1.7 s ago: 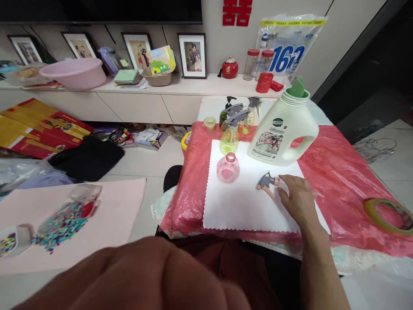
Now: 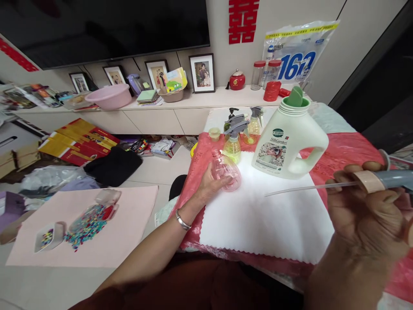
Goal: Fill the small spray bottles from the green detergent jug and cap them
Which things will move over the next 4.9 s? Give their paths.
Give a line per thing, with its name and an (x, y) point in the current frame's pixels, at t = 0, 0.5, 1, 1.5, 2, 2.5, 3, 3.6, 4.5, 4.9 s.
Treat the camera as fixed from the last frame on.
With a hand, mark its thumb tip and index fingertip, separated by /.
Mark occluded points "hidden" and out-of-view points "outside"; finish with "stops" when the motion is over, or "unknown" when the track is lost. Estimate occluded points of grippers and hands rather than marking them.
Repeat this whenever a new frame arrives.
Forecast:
pink clear spray bottle: (226, 172) (239, 190) (251, 197) (251, 194) (245, 195) (238, 195) (242, 198) (242, 198) (244, 201) (244, 202)
grey and peach spray head: (394, 180) (401, 196) (388, 203) (278, 177) (260, 180) (253, 183) (251, 184) (251, 185) (248, 185) (247, 184)
left hand: (232, 177)/(224, 162) (249, 206)/(238, 174) (257, 217)/(251, 180) (257, 214)/(249, 177) (254, 213)/(244, 177) (250, 211)/(240, 178) (245, 189)/(243, 182) (246, 187)/(243, 184) (242, 187)/(246, 181) (243, 187)/(247, 181)
right hand: (372, 187)/(388, 174) (367, 198)/(389, 180) (330, 189)/(345, 179) (265, 182)/(264, 176) (253, 188)/(250, 178) (251, 187)/(244, 177) (248, 188)/(242, 177) (250, 189)/(239, 177) (249, 188)/(245, 184) (249, 188)/(243, 185)

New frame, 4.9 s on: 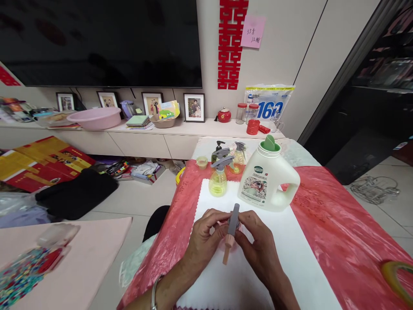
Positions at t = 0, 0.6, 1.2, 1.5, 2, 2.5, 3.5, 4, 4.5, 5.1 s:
grey and peach spray head: (233, 222) (230, 219) (230, 218) (229, 217) stops
left hand: (229, 226)/(232, 218) (229, 227)/(234, 217) (226, 223)/(231, 217) (231, 223)/(234, 221) (229, 223)/(232, 217) (227, 221)/(230, 214) (226, 219)/(225, 210) (225, 220)/(224, 210) (223, 215)/(224, 213) (224, 215)/(226, 212)
right hand: (235, 227)/(229, 223) (232, 226)/(230, 224) (229, 226)/(230, 224) (228, 226)/(231, 223) (234, 224)/(228, 224) (232, 222)/(231, 220) (231, 225)/(226, 224) (227, 225)/(227, 219) stops

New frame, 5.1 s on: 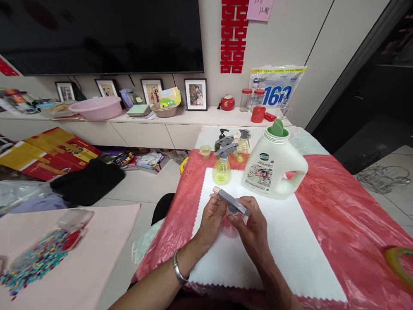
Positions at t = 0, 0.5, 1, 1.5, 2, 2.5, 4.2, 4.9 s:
pink clear spray bottle: (230, 225) (231, 226) (229, 219) (238, 220) (234, 211) (236, 212) (320, 162) (317, 160)
grey and peach spray head: (232, 202) (233, 202) (235, 202) (258, 196) (253, 185) (258, 190) (328, 144) (328, 143)
left hand: (229, 201)/(230, 199) (232, 215)/(236, 200) (245, 238)/(237, 202) (243, 253)/(229, 199) (243, 237)/(225, 198) (244, 239)/(223, 196) (231, 229)/(238, 215) (230, 227)/(237, 215)
right hand: (231, 211)/(231, 203) (234, 211)/(231, 205) (233, 210)/(233, 206) (249, 211)/(247, 200) (228, 218)/(244, 194) (223, 221)/(251, 197) (314, 166)/(337, 160) (324, 189)/(328, 186)

